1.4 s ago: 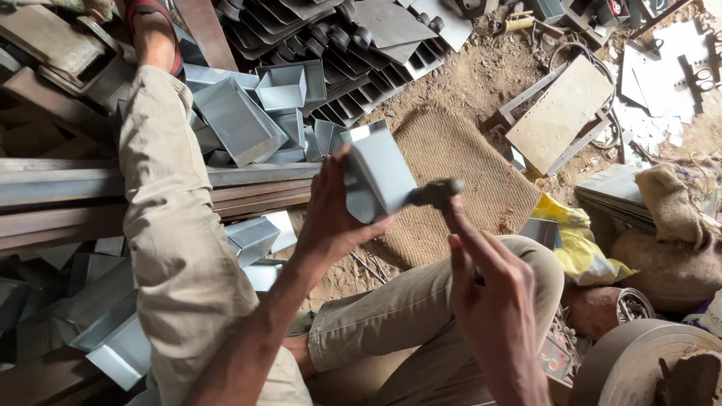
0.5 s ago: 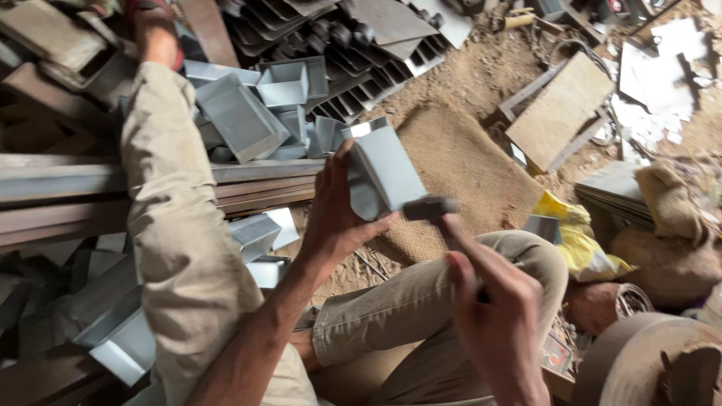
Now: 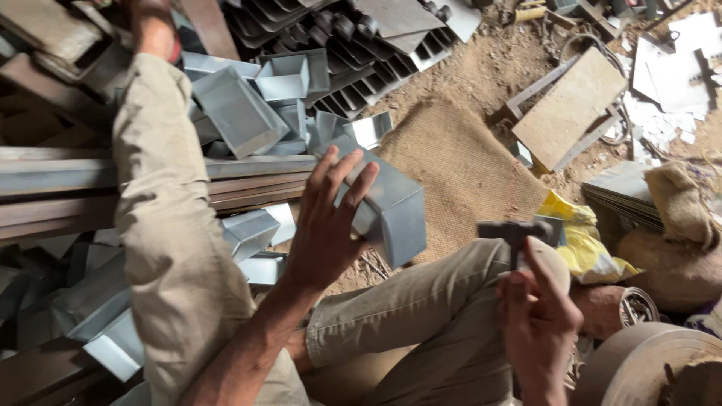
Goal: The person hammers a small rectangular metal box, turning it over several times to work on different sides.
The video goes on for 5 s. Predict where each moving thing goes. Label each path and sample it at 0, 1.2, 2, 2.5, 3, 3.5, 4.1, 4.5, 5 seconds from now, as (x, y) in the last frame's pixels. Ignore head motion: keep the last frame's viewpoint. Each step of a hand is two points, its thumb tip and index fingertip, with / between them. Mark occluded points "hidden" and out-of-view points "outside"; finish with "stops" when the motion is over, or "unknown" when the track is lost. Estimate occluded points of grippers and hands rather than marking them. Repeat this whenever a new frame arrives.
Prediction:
small rectangular metal box: (378, 203) (262, 164) (291, 182) (301, 183) (312, 190) (323, 191) (335, 191) (337, 189) (344, 185)
ball-peen hammer: (516, 250) (499, 255) (504, 253) (501, 254) (412, 245) (418, 246) (418, 249) (496, 247) (459, 260)
left hand: (388, 236)/(371, 167) (320, 185)/(231, 151) (274, 177)/(299, 173) (289, 179)/(303, 175) (330, 197)/(301, 180) (342, 199)/(307, 181) (351, 207)/(314, 184) (356, 204)/(308, 187) (362, 201)/(313, 184)
right hand: (516, 278)/(533, 245) (503, 283)/(517, 250) (505, 276)/(518, 243) (503, 274)/(514, 245) (417, 272)/(422, 242) (413, 271)/(424, 231) (418, 272)/(427, 248) (479, 270)/(465, 259) (447, 274)/(437, 271)

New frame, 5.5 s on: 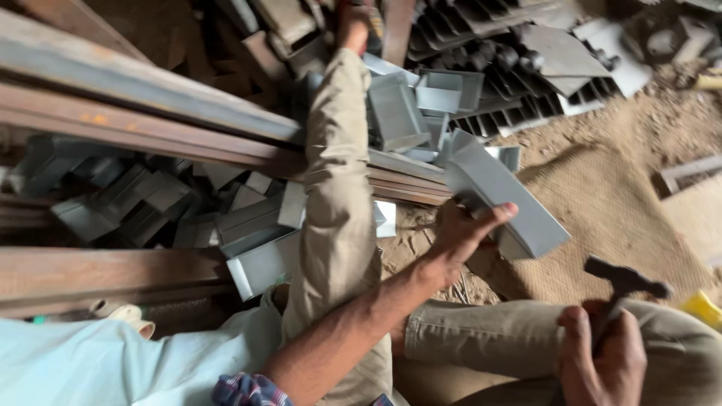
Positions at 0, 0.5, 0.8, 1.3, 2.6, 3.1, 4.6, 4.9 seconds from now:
small rectangular metal box: (505, 197) (538, 254) (557, 277) (547, 276) (548, 262) (539, 261) (554, 260) (547, 260)
ball-peen hammer: (613, 304) (639, 276) (681, 250) (676, 272) (645, 256) (665, 250) (693, 252) outside
left hand: (509, 214)/(498, 203) (515, 230)/(504, 216) (519, 313)/(523, 207) (536, 325)/(526, 218) (539, 315)/(546, 222) (523, 312)/(527, 214) (541, 315)/(549, 216) (538, 314)/(540, 215)
right hand: (576, 310)/(580, 310) (582, 289)/(611, 262) (613, 255)/(653, 233) (657, 294)/(695, 263) (651, 294)/(664, 249) (671, 296)/(677, 257) (695, 294)/(711, 246) (718, 294)/outside

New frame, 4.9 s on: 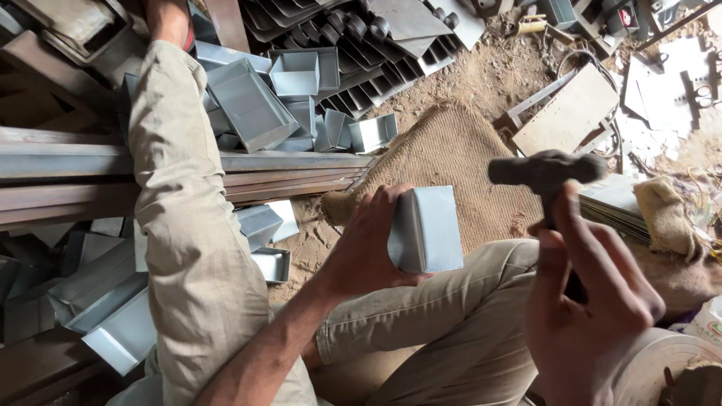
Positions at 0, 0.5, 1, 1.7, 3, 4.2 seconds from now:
small rectangular metal box: (425, 230) (423, 230) (427, 234) (421, 230) (410, 220) (425, 229)
ball-peen hammer: (553, 203) (544, 212) (568, 213) (509, 191) (524, 231) (507, 207)
left hand: (429, 284)/(409, 188) (427, 283)/(403, 185) (424, 284)/(412, 187) (425, 280)/(409, 186) (429, 252)/(426, 210) (421, 281)/(394, 183)
right hand: (549, 234)/(555, 194) (535, 240)/(540, 214) (561, 229)/(584, 193) (514, 221)/(507, 185) (526, 250)/(538, 220) (519, 243)/(520, 215)

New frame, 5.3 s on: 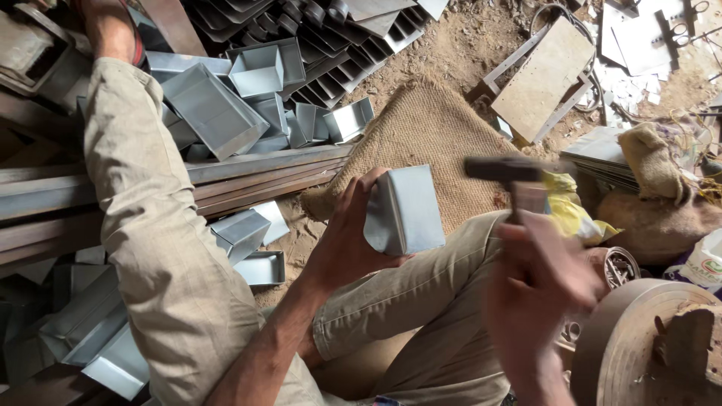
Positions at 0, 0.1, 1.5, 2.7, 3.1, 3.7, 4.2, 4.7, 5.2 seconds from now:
small rectangular metal box: (405, 211) (402, 208) (372, 193) (375, 190) (376, 190) (375, 197) (413, 215) (415, 210) (378, 200)
ball-peen hammer: (516, 197) (484, 191) (521, 235) (536, 180) (509, 173) (540, 230) (518, 235) (519, 236) (514, 231)
left hand: (408, 266)/(377, 170) (409, 267)/(377, 172) (399, 244)/(409, 166) (405, 216)/(386, 176) (406, 220)/(385, 178) (404, 224)/(383, 189) (417, 255)/(390, 214) (420, 247)/(392, 211) (407, 216)/(372, 199)
right hand: (493, 218)/(493, 202) (486, 216)/(480, 199) (516, 261)/(538, 225) (525, 224)/(546, 180) (496, 214)/(519, 168) (531, 252)/(554, 218) (513, 257)/(532, 224) (513, 259)/(532, 225) (508, 254)/(526, 222)

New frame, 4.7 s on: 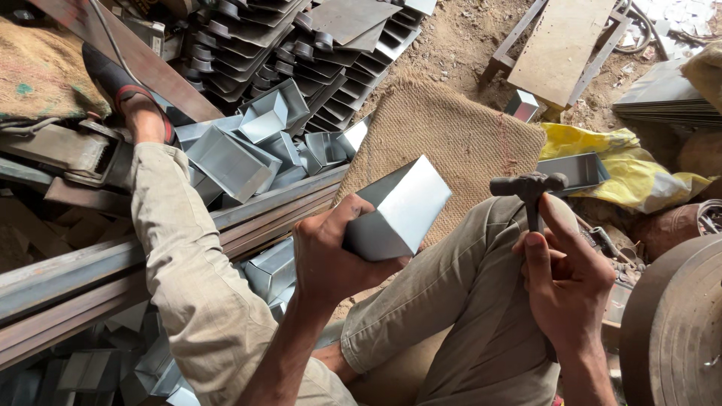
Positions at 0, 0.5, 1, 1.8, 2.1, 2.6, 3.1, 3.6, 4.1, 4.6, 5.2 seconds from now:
small rectangular metal box: (397, 211) (376, 204) (374, 200) (373, 200) (374, 200) (378, 202) (385, 166) (382, 227) (380, 239) (386, 237) (401, 173)
ball-peen hammer: (532, 212) (524, 208) (493, 201) (438, 183) (423, 191) (455, 173) (494, 222) (438, 201) (420, 156) (446, 184) (483, 222)
left hand: (411, 246)/(373, 217) (407, 215)/(373, 205) (402, 212)/(362, 174) (399, 213)/(362, 182) (397, 215)/(364, 186) (400, 218)/(367, 188) (416, 195)/(381, 174) (376, 208)/(378, 208) (374, 213)/(382, 221) (391, 215)/(357, 205) (413, 216)/(383, 179)
right hand: (531, 239)/(545, 198) (523, 234)/(536, 197) (504, 238)/(502, 193) (453, 221)/(442, 174) (431, 219)/(422, 173) (461, 203)/(465, 153) (498, 253)/(507, 201) (445, 226)/(443, 183) (433, 192)/(429, 154) (453, 206)/(451, 167) (494, 253)/(507, 211)

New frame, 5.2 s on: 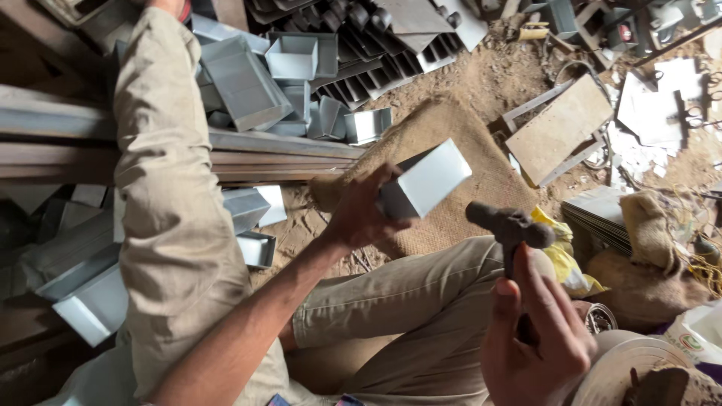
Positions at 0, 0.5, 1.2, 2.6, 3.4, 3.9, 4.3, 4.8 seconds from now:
small rectangular metal box: (425, 180) (423, 177) (431, 178) (412, 193) (403, 183) (419, 189) stops
ball-peen hammer: (512, 250) (454, 178) (469, 218) (522, 254) (500, 237) (524, 233) (619, 155) (600, 143)
left hand: (418, 223)/(406, 178) (417, 221)/(406, 178) (421, 222)/(409, 176) (420, 222)/(422, 213) (415, 209)/(412, 226) (407, 236)/(401, 202) (405, 233)/(403, 208) (407, 231)/(408, 198)
right hand: (511, 279)/(537, 249) (467, 224)/(468, 187) (467, 240)/(494, 196) (528, 268)/(519, 241) (483, 239)/(497, 218) (516, 247)/(535, 225) (594, 206)/(622, 178) (579, 198)/(587, 175)

